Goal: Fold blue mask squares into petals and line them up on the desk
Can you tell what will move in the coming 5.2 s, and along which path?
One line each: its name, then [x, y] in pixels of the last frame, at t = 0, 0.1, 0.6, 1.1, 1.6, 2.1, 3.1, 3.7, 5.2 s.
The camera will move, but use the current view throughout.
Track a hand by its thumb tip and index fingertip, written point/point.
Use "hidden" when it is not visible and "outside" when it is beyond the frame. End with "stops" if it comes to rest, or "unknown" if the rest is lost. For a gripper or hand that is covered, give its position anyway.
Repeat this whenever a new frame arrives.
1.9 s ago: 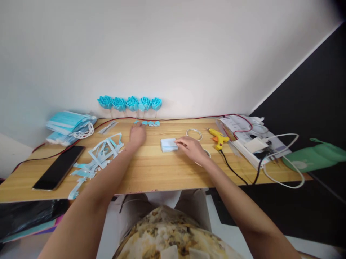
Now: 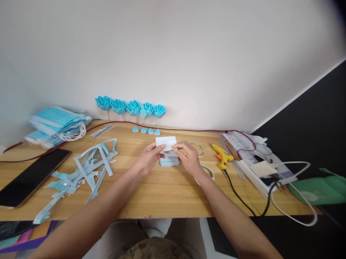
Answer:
left hand: [167, 146]/[168, 144] [167, 146]/[168, 145] [166, 146]/[166, 145] [167, 148]/[168, 147] [169, 148]/[168, 145] [169, 150]/[167, 145] [166, 145]/[167, 148] [167, 147]/[167, 148] [169, 150]/[167, 153]
right hand: [174, 149]/[172, 149] [175, 149]/[172, 150] [173, 152]/[172, 148] [173, 150]/[172, 151] [174, 149]/[174, 150] [173, 150]/[173, 149] [171, 154]/[170, 140] [176, 152]/[176, 143] [173, 150]/[174, 151]

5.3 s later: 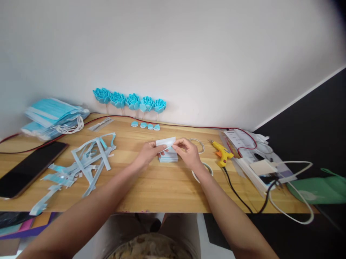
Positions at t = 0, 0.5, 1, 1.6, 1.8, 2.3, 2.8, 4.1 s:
left hand: [168, 146]/[167, 148] [170, 147]/[166, 137] [167, 142]/[167, 139] [167, 144]/[164, 139] [168, 146]/[165, 140] [168, 147]/[167, 139] stops

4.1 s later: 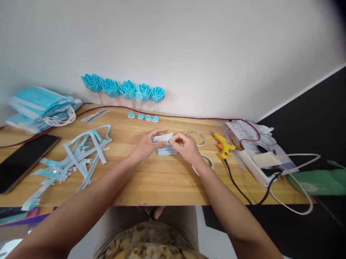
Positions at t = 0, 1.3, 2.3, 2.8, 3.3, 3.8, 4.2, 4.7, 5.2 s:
thin white tape roll: [196, 138] [196, 138] [195, 140] [183, 158] [174, 155] [182, 150] [176, 144] [174, 133] [169, 127]
white-handled scissors: [202, 161] [202, 161] [202, 161] [202, 161] [202, 161] [202, 161] [202, 161] [196, 159] [195, 159]
left hand: [168, 143]/[167, 131] [163, 132]/[165, 137] [161, 138]/[162, 128] [172, 150]/[176, 152] [174, 156]/[175, 157] [168, 151]/[169, 158] [169, 147]/[169, 150] [165, 134]/[164, 141] [164, 133]/[166, 135]
right hand: [171, 142]/[172, 143] [176, 136]/[173, 124] [197, 145]/[195, 146] [196, 156]/[193, 155] [182, 151]/[180, 149] [197, 146]/[191, 142] [187, 141]/[182, 137] [201, 167]/[198, 158] [202, 165]/[198, 157]

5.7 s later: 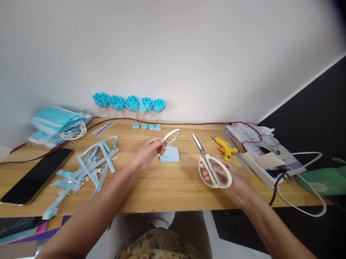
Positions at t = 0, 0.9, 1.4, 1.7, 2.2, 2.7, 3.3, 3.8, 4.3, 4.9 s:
thin white tape roll: [172, 137] [167, 138] [174, 142] [176, 143] [181, 143] [182, 145] [178, 143] [174, 143] [179, 145] [182, 145]
white-handled scissors: [209, 163] [202, 183] [193, 175] [192, 171] [199, 170] [199, 170] [191, 178] [200, 178] [198, 173] [207, 176]
left hand: [166, 139]/[166, 145] [161, 137]/[168, 149] [169, 149]/[174, 154] [172, 152]/[175, 155] [173, 151]/[181, 158] [171, 151]/[182, 160] [174, 148]/[169, 157] [168, 142]/[168, 156] [176, 152]/[173, 163] [174, 151]/[169, 160]
right hand: [209, 166]/[202, 158] [221, 194]/[185, 170] [204, 180]/[177, 169] [199, 175]/[175, 166] [199, 171]/[181, 167] [201, 170]/[182, 170] [193, 186]/[173, 176] [207, 180]/[184, 175] [200, 174]/[180, 171] [202, 171]/[184, 171]

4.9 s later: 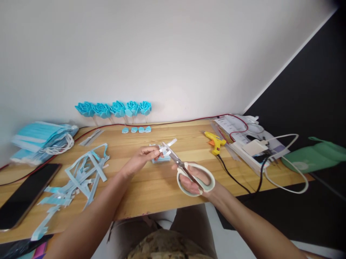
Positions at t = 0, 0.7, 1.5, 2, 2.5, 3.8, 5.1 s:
light blue mask square: [151, 146] [151, 146] [151, 146] [151, 146] [147, 149] [139, 141] [143, 142]
thin white tape roll: [170, 144] [180, 141] [197, 147] stops
white-handled scissors: [186, 171] [237, 182] [184, 156] [174, 155] stops
left hand: [160, 152]/[158, 161] [183, 147]/[182, 151] [151, 140]/[153, 137] [146, 145]/[148, 142] [149, 145]/[151, 144] [151, 145]/[153, 141] [153, 148]/[152, 139]
right hand: [187, 167]/[172, 170] [243, 183]/[218, 170] [192, 152]/[190, 154] [163, 142]/[161, 138] [154, 143]/[151, 141] [159, 147]/[157, 148] [159, 146]/[160, 134]

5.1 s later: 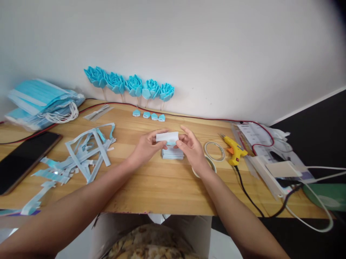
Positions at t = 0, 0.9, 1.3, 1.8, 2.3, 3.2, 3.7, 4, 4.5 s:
left hand: [169, 142]/[168, 130] [172, 143]/[165, 152] [172, 149]/[169, 152] [172, 146]/[169, 152] [172, 145]/[169, 151] [169, 138]/[169, 142] [167, 136]/[168, 138] [161, 132]/[163, 133] [164, 135]/[165, 135]
right hand: [177, 142]/[179, 128] [175, 143]/[174, 132] [175, 143]/[174, 133] [175, 143]/[173, 133] [175, 144]/[172, 133] [173, 146]/[173, 130] [173, 146]/[172, 132] [180, 145]/[175, 130] [180, 144]/[169, 141]

